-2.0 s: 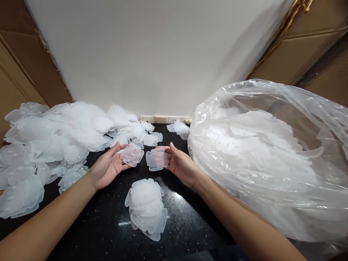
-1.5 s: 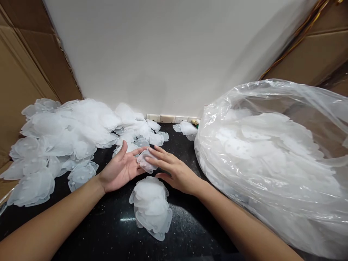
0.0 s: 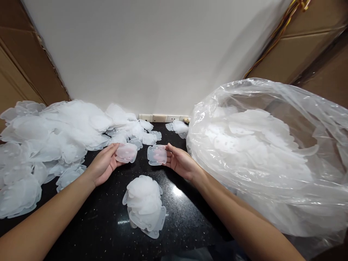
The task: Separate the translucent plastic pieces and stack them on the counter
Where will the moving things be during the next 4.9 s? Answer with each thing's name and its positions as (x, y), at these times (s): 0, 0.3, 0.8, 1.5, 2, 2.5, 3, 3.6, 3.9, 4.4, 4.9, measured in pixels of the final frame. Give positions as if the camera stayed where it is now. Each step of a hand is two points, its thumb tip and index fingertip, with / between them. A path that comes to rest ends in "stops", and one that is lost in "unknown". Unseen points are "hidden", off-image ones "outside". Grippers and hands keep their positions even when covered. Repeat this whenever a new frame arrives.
translucent plastic piece: (157, 154) (154, 156) (142, 188) hidden hidden hidden hidden hidden hidden hidden hidden
translucent plastic piece: (126, 153) (132, 154) (142, 161) (157, 152) (158, 154) (156, 155) (155, 159) (153, 159) (142, 187) hidden hidden
translucent plastic piece: hidden hidden hidden (120, 152) (120, 153) (124, 158) (126, 157) (129, 155) (138, 159) (158, 154) (160, 153)
left hand: (121, 144)/(125, 145) (119, 141)/(131, 144) (122, 142)/(145, 149) (125, 159)/(122, 157) (121, 144)/(117, 149) (125, 144)/(120, 150) (122, 146)/(123, 149) (122, 144)/(127, 147) (126, 142)/(135, 149) (129, 155)/(129, 151) (123, 156)/(120, 158)
right hand: (167, 144)/(161, 148) (165, 144)/(157, 150) (149, 170)/(141, 165) (165, 145)/(158, 145) (165, 146)/(161, 148) (162, 148)/(159, 153) (162, 153)/(162, 146) (160, 156)/(160, 150) (155, 164)/(149, 157) (161, 149)/(160, 152) (171, 140)/(161, 145)

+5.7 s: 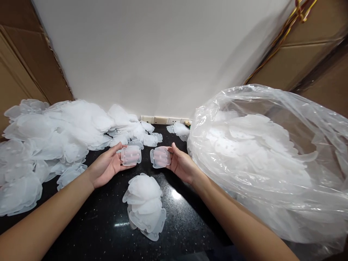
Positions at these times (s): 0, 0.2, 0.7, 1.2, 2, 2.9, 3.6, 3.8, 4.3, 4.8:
translucent plastic piece: (160, 157) (160, 158) (142, 187) hidden hidden hidden hidden hidden hidden hidden
translucent plastic piece: (131, 155) (132, 155) (135, 157) (139, 162) (160, 150) (144, 189) hidden hidden hidden hidden
translucent plastic piece: hidden hidden hidden hidden (120, 154) (135, 156) (161, 154) (159, 151) (159, 153) (159, 155)
left hand: (122, 144)/(128, 146) (122, 141)/(131, 145) (120, 140)/(136, 146) (123, 142)/(142, 149) (118, 159)/(118, 155) (125, 144)/(137, 151) (134, 153)/(134, 148) (136, 151)/(137, 148) (130, 141)/(128, 147) (138, 151)/(132, 140)
right hand: (171, 143)/(160, 149) (171, 143)/(159, 149) (160, 167)/(149, 172) (156, 166)/(144, 154) (172, 141)/(161, 145) (151, 169)/(147, 164) (164, 148)/(164, 151) (165, 146)/(163, 146) (170, 141)/(163, 145) (171, 142)/(163, 147)

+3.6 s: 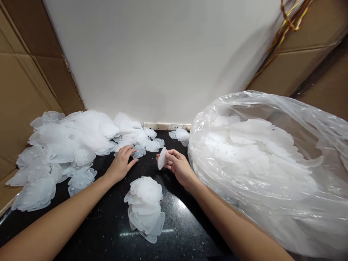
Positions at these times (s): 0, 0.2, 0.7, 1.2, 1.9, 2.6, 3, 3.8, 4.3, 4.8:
translucent plastic piece: (162, 158) (160, 155) (160, 157) (161, 160) (166, 152) (164, 156) (159, 156) hidden hidden hidden
translucent plastic piece: hidden (139, 149) (134, 153) (139, 155) (144, 160) (165, 154) (160, 156) (147, 189) hidden hidden
translucent plastic piece: hidden hidden hidden hidden hidden hidden (126, 150) (138, 151) (148, 160) (163, 155)
translucent plastic piece: hidden hidden hidden hidden hidden hidden hidden (138, 151) (146, 162) (134, 154)
translucent plastic piece: hidden hidden hidden hidden hidden hidden hidden (138, 151) (146, 162) (134, 155)
left hand: (138, 157)/(138, 153) (140, 156)/(141, 153) (133, 146)/(132, 151) (140, 155)/(136, 145) (130, 143)/(141, 146) (132, 154)/(132, 146) (127, 155)/(130, 149) (135, 148)/(134, 151) (141, 156)/(145, 153) (131, 150)/(139, 148)
right hand: (164, 153)/(165, 155) (166, 150)/(165, 150) (171, 146)/(164, 150) (172, 147)/(164, 152) (169, 156)/(165, 148) (167, 151)/(164, 151) (163, 157)/(156, 152) (156, 163)/(151, 156) (154, 168)/(147, 158) (167, 150)/(165, 147)

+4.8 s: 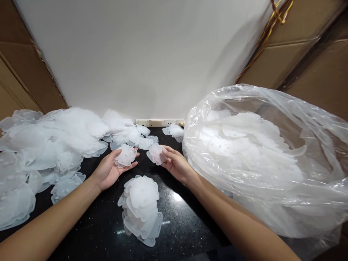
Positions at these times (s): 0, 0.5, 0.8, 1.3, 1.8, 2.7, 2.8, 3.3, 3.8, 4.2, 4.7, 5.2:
translucent plastic piece: (157, 154) (158, 155) (158, 156) (157, 157) (139, 192) hidden hidden hidden hidden hidden hidden hidden
translucent plastic piece: (126, 155) (128, 154) (127, 156) (128, 157) (131, 159) (156, 154) (156, 154) (154, 157) (153, 158) (153, 158) (135, 193) hidden
translucent plastic piece: (126, 156) (128, 155) (127, 157) (128, 158) (130, 160) (125, 155) (125, 155) (126, 156) (126, 156) (127, 157) (129, 159) (133, 163)
left hand: (123, 151)/(131, 148) (122, 148)/(133, 146) (120, 145)/(131, 141) (121, 147)/(133, 145) (121, 146)/(135, 146) (119, 145)/(133, 145) (119, 145)/(133, 145) (119, 145)/(135, 145) (119, 144)/(135, 146) (119, 145)/(135, 146) (116, 145)/(136, 148) (120, 146)/(143, 151)
right hand: (161, 148)/(159, 146) (171, 142)/(158, 146) (170, 142)/(158, 147) (169, 141)/(157, 147) (157, 172)/(141, 169) (168, 142)/(157, 148) (168, 142)/(157, 148) (161, 151)/(158, 150) (159, 156)/(157, 152) (159, 155)/(158, 152) (146, 208)/(134, 204) (145, 172)/(136, 164)

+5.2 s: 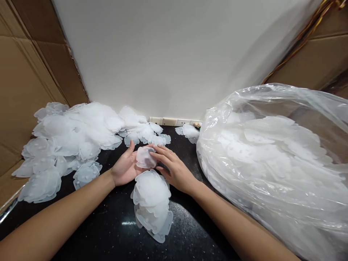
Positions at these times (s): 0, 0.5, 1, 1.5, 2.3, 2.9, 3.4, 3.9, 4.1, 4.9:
translucent plastic piece: (146, 157) (168, 147) (168, 152) (166, 154) (171, 150) (165, 151) (168, 150) (168, 158) (174, 159) hidden
translucent plastic piece: hidden hidden (134, 148) (139, 151) (148, 153) (164, 151) (168, 150) (168, 158) (174, 159) hidden
left hand: (134, 140)/(156, 147) (139, 149)/(139, 143) (135, 147)/(132, 146) (141, 148)/(139, 143) (134, 138)/(146, 143) (142, 141)/(150, 150) (144, 142)/(148, 152) (150, 150)/(151, 155) (150, 151)/(153, 161) (149, 207)/(158, 166)
right hand: (158, 167)/(149, 158) (176, 147)/(174, 145) (182, 138)/(172, 146) (174, 150)/(173, 149) (178, 153)/(170, 149) (172, 147)/(167, 150) (177, 143)/(173, 149) (175, 146)/(174, 153) (172, 150)/(173, 154) unknown

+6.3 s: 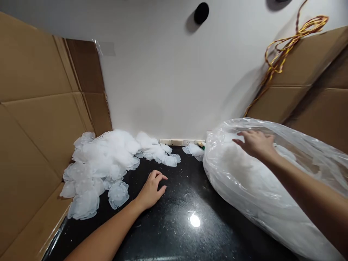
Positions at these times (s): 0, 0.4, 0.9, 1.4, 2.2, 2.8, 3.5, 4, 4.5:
loose heap of translucent plastic pieces: (155, 149) (155, 149) (154, 150) (158, 165) (162, 167) stops
translucent plastic piece: hidden hidden hidden hidden hidden hidden (169, 178) (179, 176) (182, 180)
left hand: (164, 186)/(167, 181) (155, 176)/(159, 172) (152, 174)/(157, 172) (157, 175)/(159, 165) (154, 176)/(158, 174) (155, 178)/(159, 174) (161, 177)/(165, 174) (164, 175)/(168, 170) (162, 187)/(166, 184)

